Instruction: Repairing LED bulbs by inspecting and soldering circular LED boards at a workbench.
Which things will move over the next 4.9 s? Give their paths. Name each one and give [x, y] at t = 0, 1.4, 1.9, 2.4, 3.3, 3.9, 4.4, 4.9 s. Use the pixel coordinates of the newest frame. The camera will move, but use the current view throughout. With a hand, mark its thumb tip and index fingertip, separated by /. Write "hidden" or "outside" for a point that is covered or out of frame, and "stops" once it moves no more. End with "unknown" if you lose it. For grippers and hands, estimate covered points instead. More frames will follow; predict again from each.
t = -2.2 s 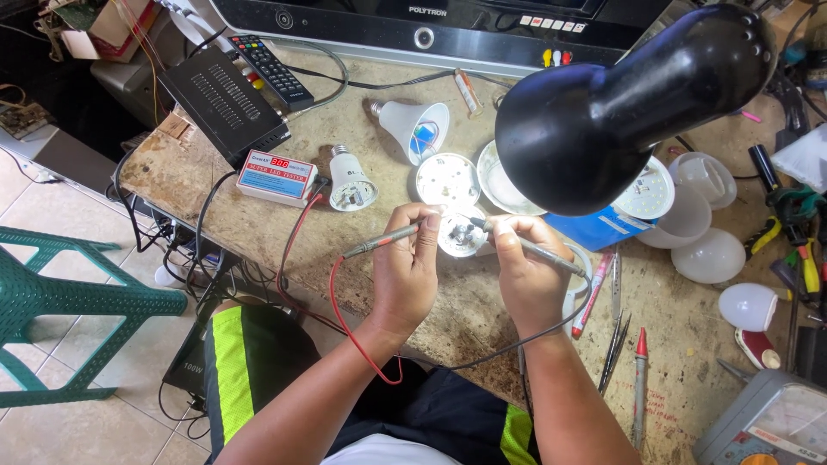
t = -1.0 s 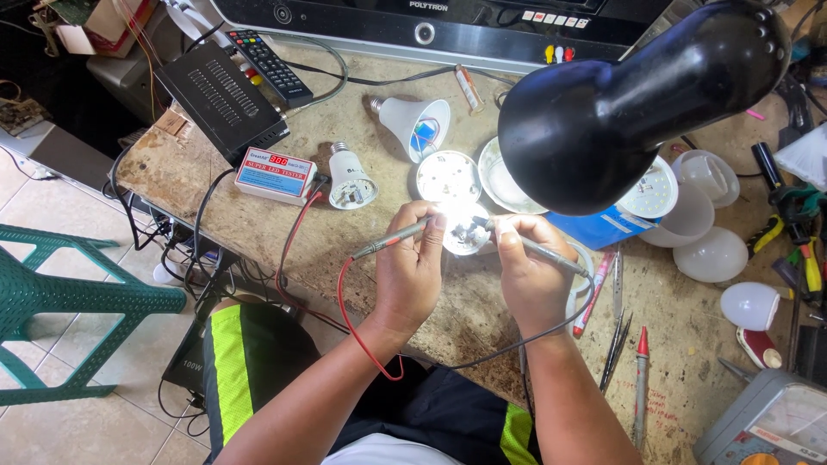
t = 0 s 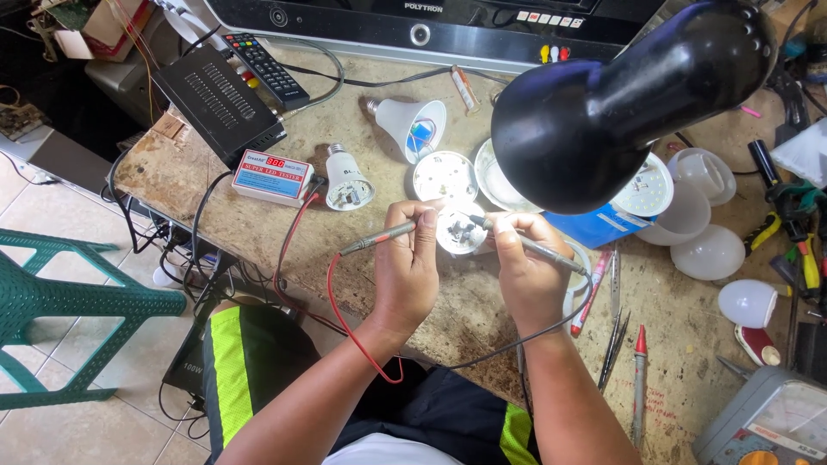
white LED bulb with exposed round board: [460, 229] [461, 230] [461, 230] [458, 226] [468, 213] [480, 216] [477, 216] [470, 218]
grey test probe with red lead: [379, 238] [381, 240] [384, 235] [372, 223] [419, 188] [439, 264] [424, 272] [424, 272]
grey test probe with black lead: [532, 245] [532, 248] [532, 246] [532, 243] [509, 250] [527, 248] [524, 253] [519, 258]
left hand: [427, 209]/[434, 213] [434, 213]/[437, 217] [432, 215]/[436, 218] [428, 203]/[436, 208] [426, 197]/[435, 200] [416, 246]/[423, 233] [402, 252]/[418, 241] [405, 251]/[405, 233]
right hand: [500, 218]/[494, 227] [498, 220]/[491, 231] [497, 221]/[492, 230] [501, 215]/[494, 224] [454, 241]/[500, 192] [467, 234]/[505, 192] [463, 242]/[503, 194] [455, 252]/[498, 203]

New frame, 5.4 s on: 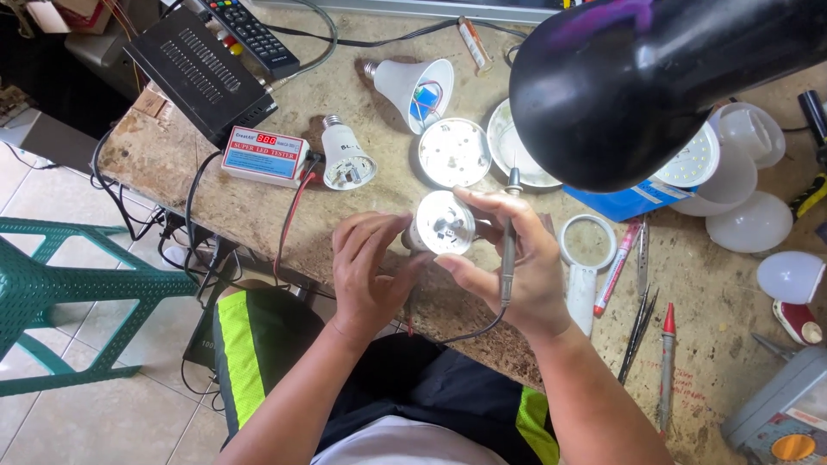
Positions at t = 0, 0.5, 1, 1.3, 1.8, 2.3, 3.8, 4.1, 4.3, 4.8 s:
white LED bulb with exposed round board: [442, 223] [443, 224] [468, 205] [465, 206] [459, 212] [446, 222] [444, 231] [444, 233] [445, 230] [453, 228]
grey test probe with red lead: [410, 294] [386, 255] [373, 232] [377, 222] [389, 216] stops
grey test probe with black lead: [509, 245] [510, 246] [527, 242] [525, 243] [514, 241] [504, 244] [534, 233] stops
left hand: [436, 256]/[407, 218] [428, 254]/[396, 219] [392, 248]/[376, 247] [388, 240]/[377, 234] [412, 239]/[403, 217] [449, 243]/[424, 204] [443, 248]/[426, 200] [445, 248]/[427, 200] [448, 254]/[427, 206] [463, 256]/[427, 206]
right hand: [438, 266]/[471, 200] [438, 266]/[474, 202] [459, 240]/[507, 185] [454, 239]/[500, 184] [442, 248]/[487, 190] [434, 258]/[475, 200] [481, 223]/[507, 211] [478, 224]/[509, 217] [482, 219]/[514, 214] [485, 212]/[507, 215]

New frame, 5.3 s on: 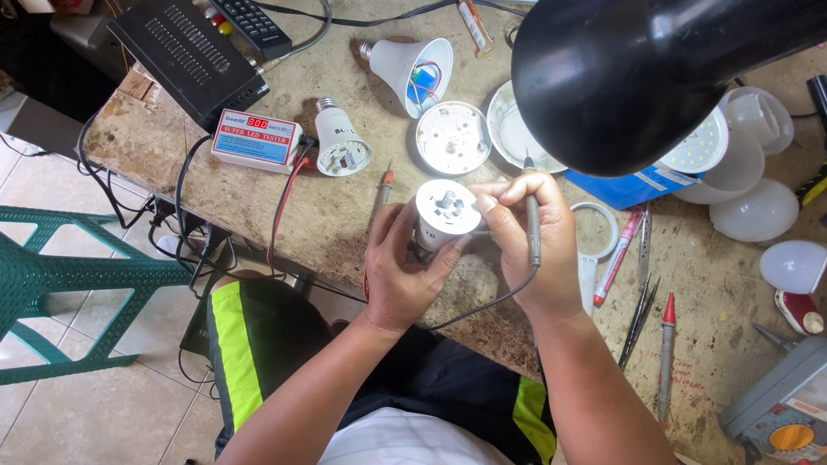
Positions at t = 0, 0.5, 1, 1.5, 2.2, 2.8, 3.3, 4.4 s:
white LED bulb with exposed round board: [445, 214] [441, 214] [441, 213] [448, 214] [444, 231] [443, 232] [442, 236] [448, 223]
left hand: [467, 238]/[428, 191] [465, 237]/[433, 207] [464, 235]/[436, 211] [452, 241]/[432, 197] [435, 233]/[427, 188] [439, 232]/[428, 189] [432, 232]/[416, 200] [459, 250]/[415, 221]
right hand: [483, 195]/[507, 202] [483, 197]/[509, 201] [482, 197]/[507, 200] [486, 202]/[516, 199] [479, 220]/[511, 206] [480, 221]/[511, 209] [474, 217]/[503, 212] [479, 226]/[507, 199]

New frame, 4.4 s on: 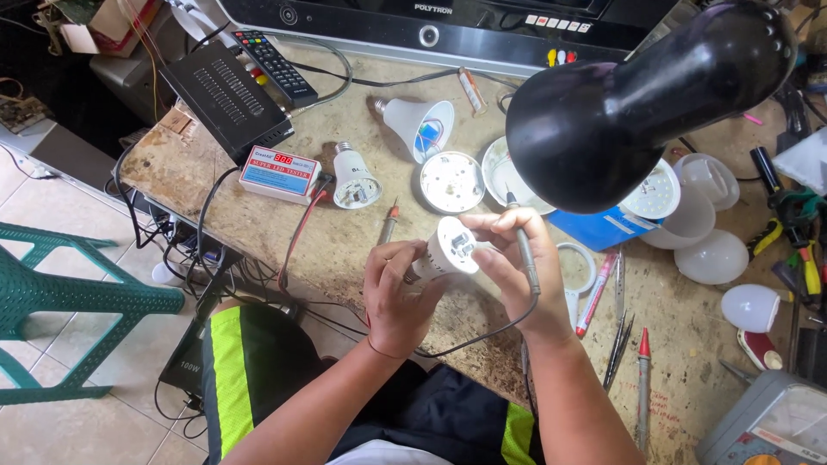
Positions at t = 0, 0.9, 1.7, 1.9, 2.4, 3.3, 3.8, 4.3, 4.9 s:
white LED bulb with exposed round board: [447, 249] [468, 243] [467, 244] [469, 243] [468, 240] [452, 255] [451, 265] [452, 258] [462, 250]
grey test probe with black lead: [525, 248] [541, 238] [540, 238] [540, 238] [538, 238] [567, 248] [559, 252] [559, 249] [560, 240]
left hand: [455, 275]/[419, 247] [464, 281]/[432, 266] [471, 281]/[439, 271] [471, 280]/[443, 271] [464, 277]/[445, 269] [436, 261]/[430, 245] [441, 257]/[434, 239] [440, 257]/[436, 247] [442, 262]/[435, 250]
right hand: [475, 252]/[498, 230] [509, 222]/[513, 215] [513, 211]/[510, 217] [509, 210]/[508, 217] [505, 208]/[508, 217] [527, 224]/[520, 233] [520, 226]/[516, 237] [522, 223]/[514, 230] [523, 221]/[526, 223]

